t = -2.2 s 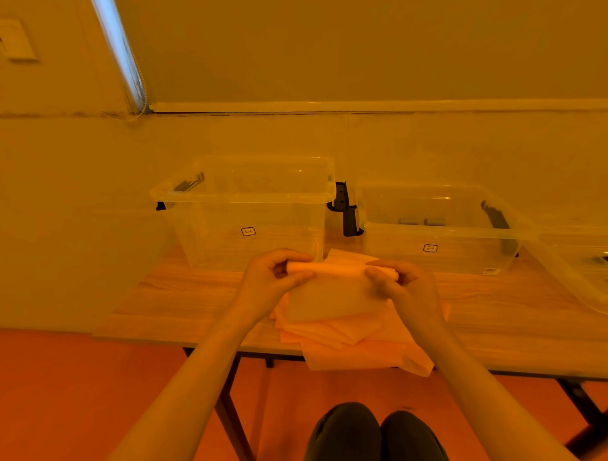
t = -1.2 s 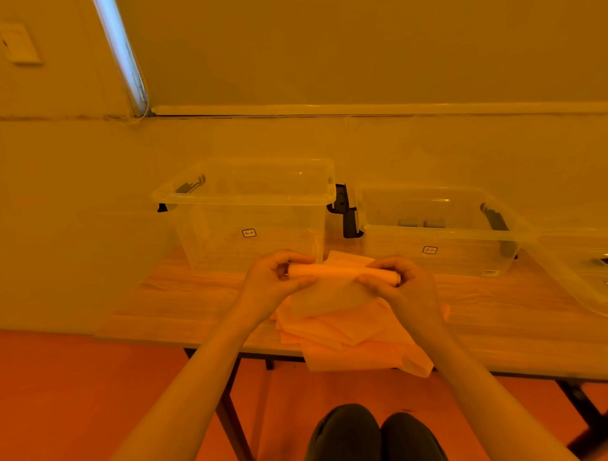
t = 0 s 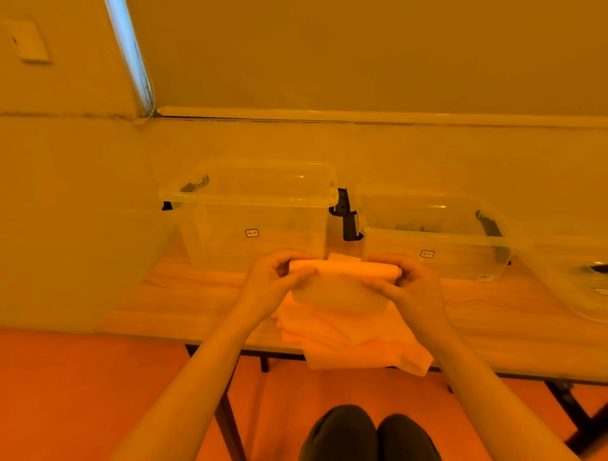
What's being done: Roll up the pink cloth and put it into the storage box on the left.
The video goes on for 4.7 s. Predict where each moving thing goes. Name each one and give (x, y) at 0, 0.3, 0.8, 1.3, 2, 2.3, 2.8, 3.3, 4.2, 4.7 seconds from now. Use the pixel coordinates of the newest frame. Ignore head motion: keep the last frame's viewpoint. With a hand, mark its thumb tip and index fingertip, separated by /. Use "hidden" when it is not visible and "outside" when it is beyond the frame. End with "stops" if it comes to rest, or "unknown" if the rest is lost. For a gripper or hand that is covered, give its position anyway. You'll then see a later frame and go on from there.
pink cloth: (344, 280) (347, 282) (350, 286) (349, 291) (347, 296) (349, 297) (354, 293) (354, 292) (351, 251) (365, 215)
left hand: (312, 267)/(315, 255) (317, 276)/(318, 257) (319, 274)/(321, 257) (319, 274)/(319, 257) (319, 270)/(321, 261) (322, 278)/(323, 261) (325, 278)/(326, 261) (325, 278)/(327, 263) (333, 211)/(334, 200) (341, 162)/(342, 150)
right hand: (364, 278)/(370, 258) (367, 272)/(374, 262) (370, 272)/(375, 264) (371, 274)/(375, 262) (370, 280)/(376, 264) (375, 275)/(376, 265) (381, 276)/(384, 267) (381, 276)/(382, 275) (386, 223)/(390, 207) (403, 153)/(399, 147)

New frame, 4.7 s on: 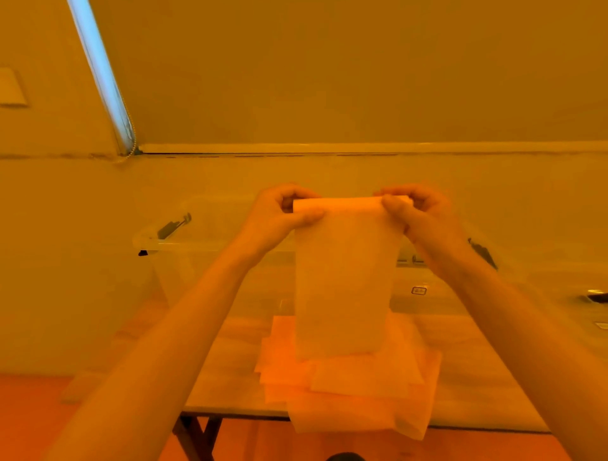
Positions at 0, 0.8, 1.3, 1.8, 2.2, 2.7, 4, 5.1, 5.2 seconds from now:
pink cloth: (347, 266) (340, 305) (340, 306) (340, 304) (343, 303) (343, 300) stops
left hand: (319, 211)/(319, 198) (325, 267)/(323, 253) (325, 272)/(325, 258) (323, 264)/(324, 257) (326, 270)/(328, 260) (323, 264)/(324, 261) (327, 271)/(328, 267) (330, 279)/(329, 263) (330, 279)/(329, 265)
right hand: (383, 200)/(379, 192) (372, 264)/(368, 261) (373, 265)/(367, 255) (365, 272)/(369, 254) (366, 269)/(372, 252) (363, 275)/(369, 258) (366, 278)/(372, 266) (359, 282)/(369, 266) (361, 281)/(369, 267)

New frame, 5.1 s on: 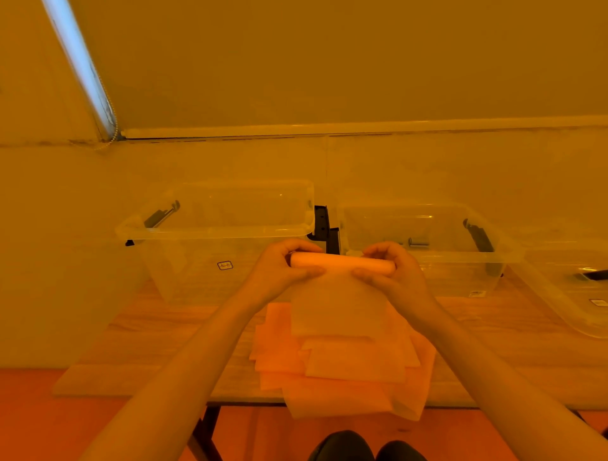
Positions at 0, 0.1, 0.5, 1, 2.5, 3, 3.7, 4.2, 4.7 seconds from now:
pink cloth: (340, 285) (341, 283) (344, 282) (346, 277) (341, 267) (344, 258) (345, 263) (319, 210) (275, 173)
left hand: (323, 265)/(322, 248) (323, 264)/(322, 250) (324, 268)/(324, 250) (327, 270)/(328, 253) (320, 274)/(317, 259) (322, 272)/(327, 249) (330, 280)/(336, 256) (311, 239)/(312, 211) (266, 194)/(269, 182)
right hand: (353, 266)/(364, 250) (355, 266)/(364, 250) (355, 264)/(365, 255) (357, 259)/(362, 256) (354, 274)/(369, 242) (363, 259)/(386, 259) (364, 251)/(377, 237) (325, 201)/(340, 179) (278, 172)/(278, 158)

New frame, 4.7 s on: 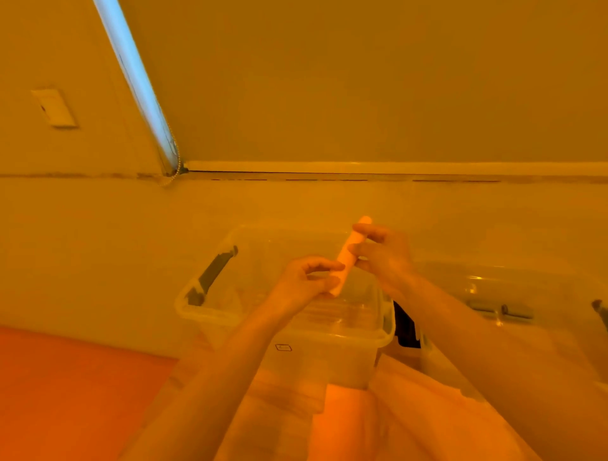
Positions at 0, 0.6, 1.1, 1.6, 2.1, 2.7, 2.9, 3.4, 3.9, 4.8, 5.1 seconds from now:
pink cloth: (350, 256) (298, 287) (295, 307) (293, 324) (294, 327) (291, 315) stops
pink cloth: (442, 418) (442, 418) (442, 418) (442, 418) (442, 418) (442, 418) (442, 418) (442, 418) (442, 418) (419, 445) (431, 452)
left hand: (336, 281)/(341, 264) (285, 292)/(293, 270) unknown
right hand: (352, 248)/(352, 225) (303, 285)/(298, 266) unknown

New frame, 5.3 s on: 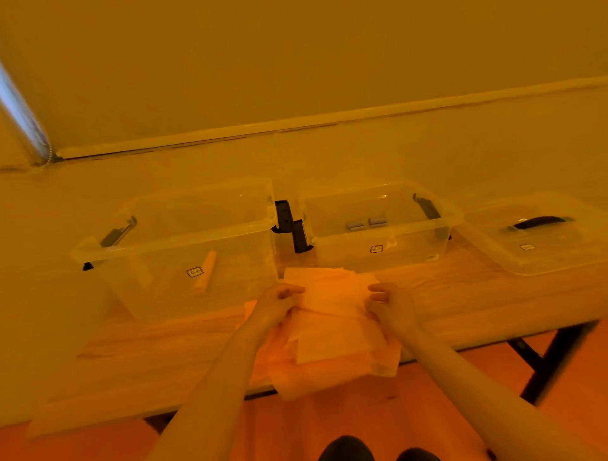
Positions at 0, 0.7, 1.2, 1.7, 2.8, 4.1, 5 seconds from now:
pink cloth: (333, 317) (334, 318) (335, 317) (335, 312) (282, 229) (257, 230) (279, 266)
left hand: (298, 295)/(303, 288) (307, 303)/(311, 293) (312, 307)/(317, 298) (313, 298)/(315, 285) (224, 147)/(227, 130) (206, 160)/(205, 148) (205, 195)/(201, 192)
right hand: (368, 299)/(369, 285) (360, 309)/(363, 289) (365, 299)/(352, 294) (355, 304)/(350, 290) (288, 134)/(287, 117) (254, 147)/(249, 138) (264, 180)/(264, 173)

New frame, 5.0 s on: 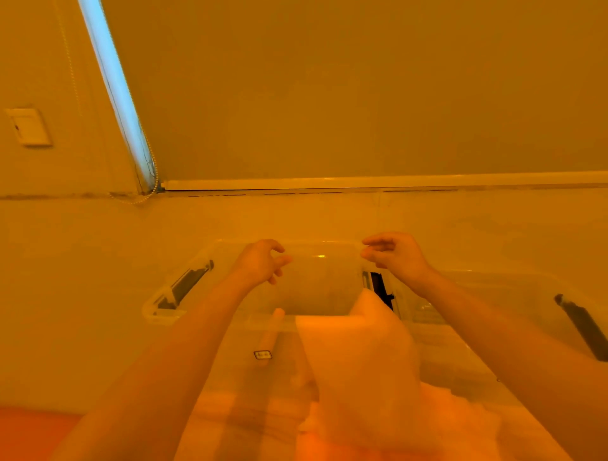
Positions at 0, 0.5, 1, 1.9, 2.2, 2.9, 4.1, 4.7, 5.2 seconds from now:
pink cloth: (361, 366) (361, 366) (359, 365) (363, 389) (372, 417) (365, 423) (359, 420) stops
left hand: (290, 256)/(285, 249) (322, 348)/(326, 339) (330, 422)/(331, 395) outside/(375, 453) outside outside outside outside outside
right hand: (362, 253)/(363, 242) (426, 343)/(420, 335) (417, 410)/(409, 397) outside/(416, 437) outside outside outside outside outside

